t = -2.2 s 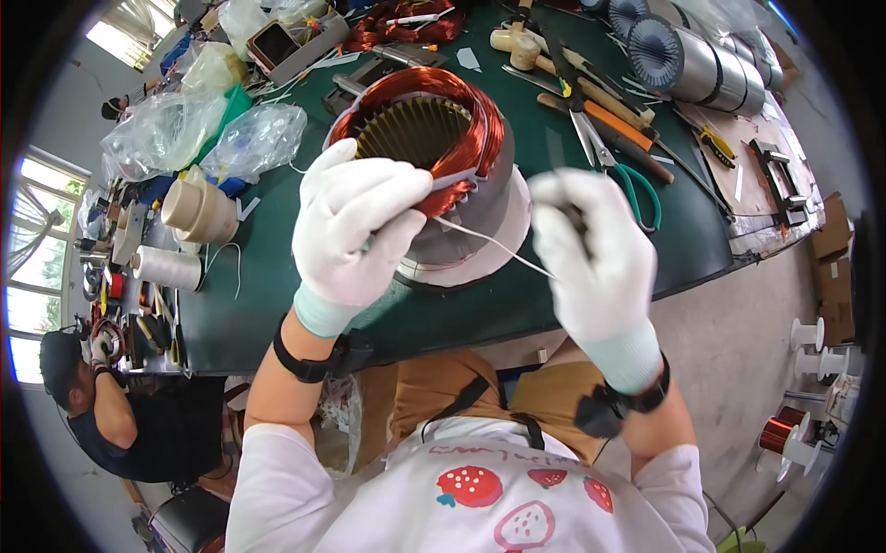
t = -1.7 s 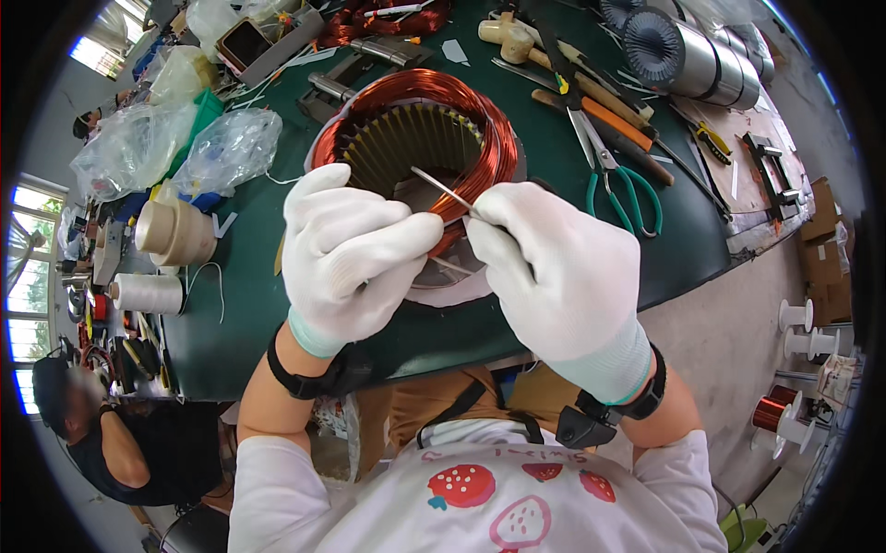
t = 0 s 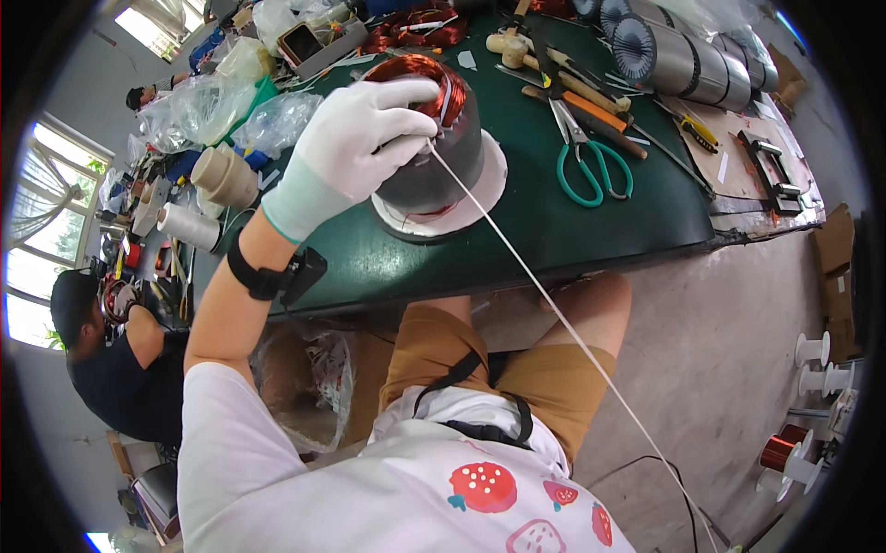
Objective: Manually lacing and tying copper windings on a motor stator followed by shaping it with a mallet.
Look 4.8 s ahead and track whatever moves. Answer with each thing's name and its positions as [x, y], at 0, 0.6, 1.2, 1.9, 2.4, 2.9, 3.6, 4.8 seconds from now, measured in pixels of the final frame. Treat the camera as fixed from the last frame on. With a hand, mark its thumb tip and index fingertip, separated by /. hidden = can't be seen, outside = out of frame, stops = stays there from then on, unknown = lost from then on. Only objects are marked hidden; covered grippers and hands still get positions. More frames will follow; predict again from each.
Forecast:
motor stator with copper windings: [429, 135] [382, 109] [393, 128] [398, 137] [395, 121] [385, 130] [385, 130] [391, 122]
white lacing cord: [565, 321] [496, 259] [403, 184] [530, 325] [387, 163] [392, 181] [439, 189] [410, 196]
metal lacing needle: hidden [479, 76] [412, 198] [407, 186] [402, 176] hidden hidden [499, 78]
left hand: [414, 124]/[424, 118] [383, 167]/[373, 144] [395, 151]/[384, 122] [368, 162]/[367, 143] [369, 117]/[387, 109] [309, 84]/[346, 56] [450, 288]/[479, 271] [401, 159]/[395, 152]
right hand: [549, 17]/[524, 20] [430, 148]/[411, 172] [389, 248]/[397, 243] [765, 457]/[776, 442] [444, 192]/[407, 197] [468, 155]/[426, 146] [618, 259]/[603, 238] [501, 134]/[481, 190]

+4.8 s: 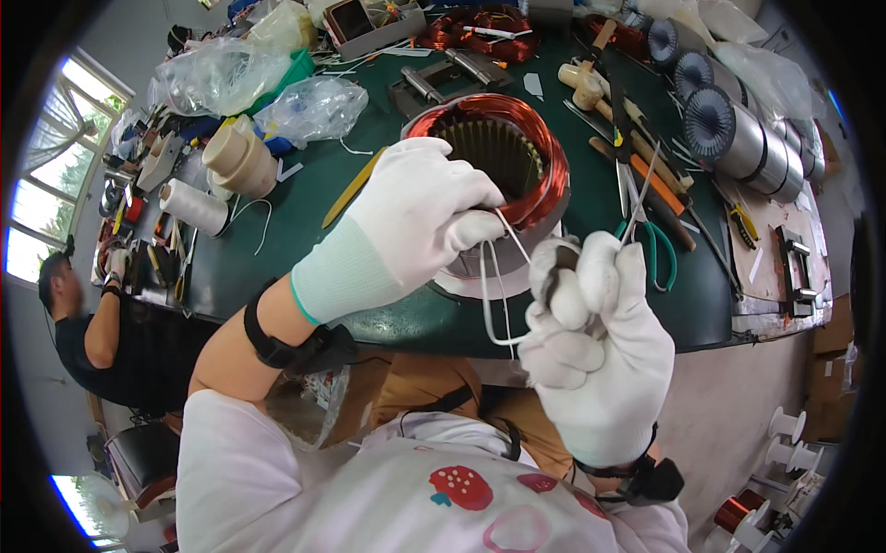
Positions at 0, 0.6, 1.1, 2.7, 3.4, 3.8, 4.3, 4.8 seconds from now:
motor stator with copper windings: [487, 173] [485, 191] [514, 203] [520, 227] [488, 178] [497, 197] [486, 204] [511, 210]
white lacing cord: [496, 283] [510, 362] [540, 326] [566, 306] [496, 300] [504, 312] [532, 373] [508, 263]
metal lacing needle: [641, 194] hidden hidden hidden [635, 257] [593, 271] [551, 283] [518, 293]
left hand: [491, 227]/[480, 209] [454, 192]/[442, 195] [482, 215]/[466, 198] [497, 202]/[527, 201] [485, 231]/[499, 202] [484, 205]/[478, 187] [436, 222]/[462, 187] [483, 179]/[514, 167]
right hand: [620, 261]/[579, 313] [711, 461]/[706, 442] [672, 442]/[671, 423] [693, 461]/[703, 444] [594, 314]/[540, 316] [593, 356]/[575, 341] [682, 331]/[680, 305] [531, 318]/[492, 313]

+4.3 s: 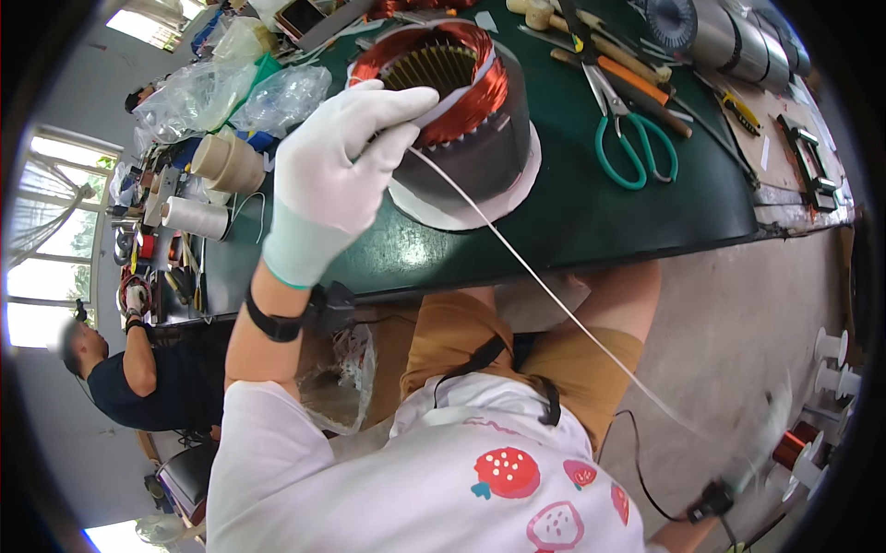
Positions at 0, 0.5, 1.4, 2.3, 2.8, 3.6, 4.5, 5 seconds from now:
motor stator with copper windings: [446, 111] [473, 107] [461, 103] [458, 101] [466, 109] [466, 103] [456, 102] [456, 102]
white lacing cord: [543, 285] [474, 152] [595, 245] [456, 170] [571, 260] [449, 310] [592, 257] [457, 151]
metal lacing needle: [518, 155] [494, 183] hidden [479, 169] [476, 167] [472, 165] hidden hidden
left hand: [402, 139]/[417, 99] [427, 80]/[458, 66] [401, 92]/[423, 91] [453, 153]/[476, 125] [421, 103]/[432, 89] [442, 118]/[456, 96] [496, 288]/[538, 279] [528, 285]/[550, 247]
right hand: [703, 224]/[695, 200] [513, 204]/[474, 212] [745, 455]/[749, 447] [475, 215]/[466, 244] [762, 463]/[776, 446] [493, 172]/[444, 187] [756, 396]/[771, 378] [505, 323]/[501, 307]

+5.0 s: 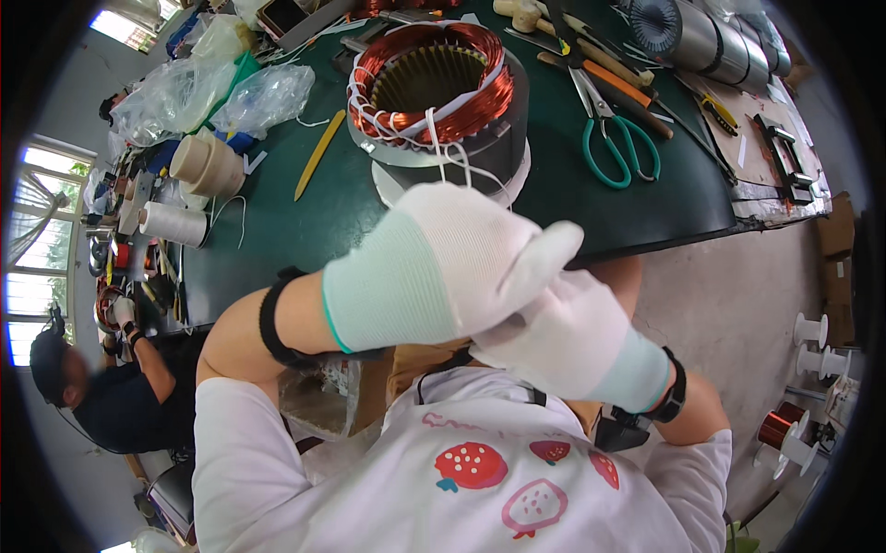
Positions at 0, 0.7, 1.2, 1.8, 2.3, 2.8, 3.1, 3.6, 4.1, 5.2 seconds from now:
white lacing cord: [443, 155] [445, 179] [468, 175] [462, 163] [468, 186] [471, 185] [473, 190] [476, 195] [485, 202] [460, 179]
metal lacing needle: hidden hidden hidden hidden [516, 419] [507, 419] [501, 419] [492, 420] [671, 294] [632, 271]
left hand: [519, 284]/[539, 246] [543, 309]/[557, 281] [551, 265]/[586, 245] [524, 264]/[549, 259] [551, 354]/[597, 295] [519, 335]/[565, 289] [526, 319]/[555, 277] [542, 342]/[580, 312] [551, 307]/[565, 291] [542, 268]/[561, 256]
right hand: [496, 322]/[492, 307] [502, 394]/[487, 383] [623, 395]/[561, 410] [669, 366]/[610, 407] [540, 408]/[536, 386] [532, 392]/[534, 371] [531, 402]/[545, 386] [540, 414]/[524, 403] [666, 323]/[649, 364] [628, 299]/[614, 322]

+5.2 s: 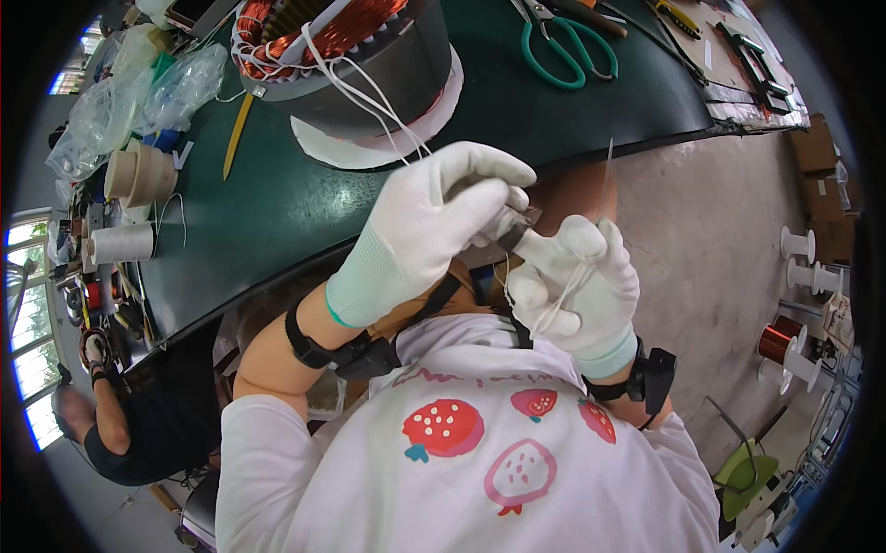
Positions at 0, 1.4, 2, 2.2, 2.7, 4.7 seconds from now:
motor stator with copper windings: [346, 55] [332, 25] [343, 48] [341, 33] [331, 26] [336, 25]
white lacing cord: [374, 105] [342, 150] outside [304, 114] [349, 125] [586, 246]
metal lacing needle: [606, 177] outside hidden hidden hidden hidden
left hand: [494, 189]/[516, 172] [342, 69]/[336, 21] [294, 71]/[286, 53] [291, 67]/[286, 39] [336, 78]/[319, 50] [309, 68]/[289, 56]
right hand: [607, 213]/[594, 240] [402, 35]/[370, 87] [764, 375]/[772, 363] [759, 399]/[766, 388] [601, 50]/[569, 43] [801, 395]/[802, 381]

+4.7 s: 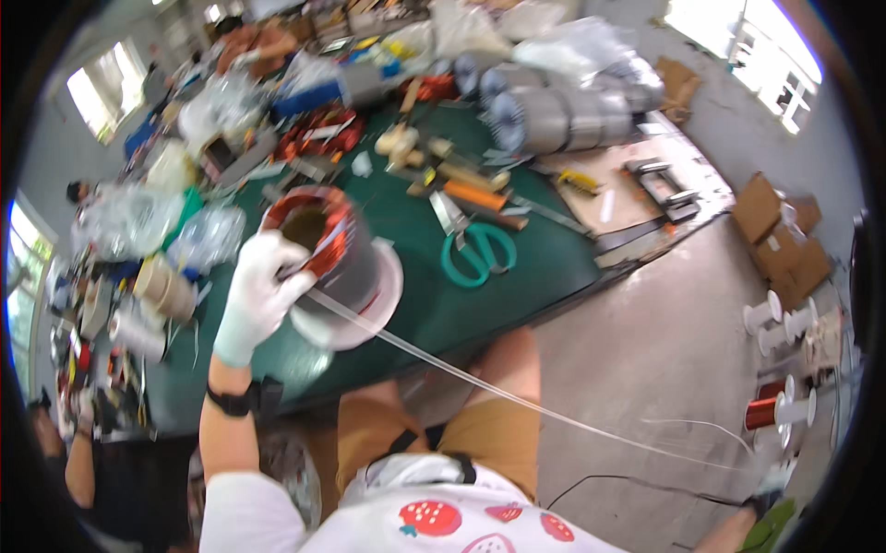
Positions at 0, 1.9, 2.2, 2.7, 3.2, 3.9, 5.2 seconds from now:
motor stator with copper windings: [321, 249] [319, 251] [306, 239] [330, 250] [333, 259] [314, 256] [321, 251]
white lacing cord: [505, 395] [420, 288] [362, 280] [340, 304] [442, 353] [328, 306] [377, 332]
left hand: [305, 280]/[293, 268] [373, 351]/[395, 340] [331, 292]/[325, 266] [324, 268]/[309, 268] [313, 279]/[308, 236] [300, 209]/[314, 194] [288, 295]/[295, 281]
right hand: [777, 435]/[774, 424] [565, 326]/[555, 307] [391, 278]/[372, 303] [370, 338]/[359, 339] [673, 367]/[674, 347] [354, 324]/[331, 347] [597, 346]/[589, 321]

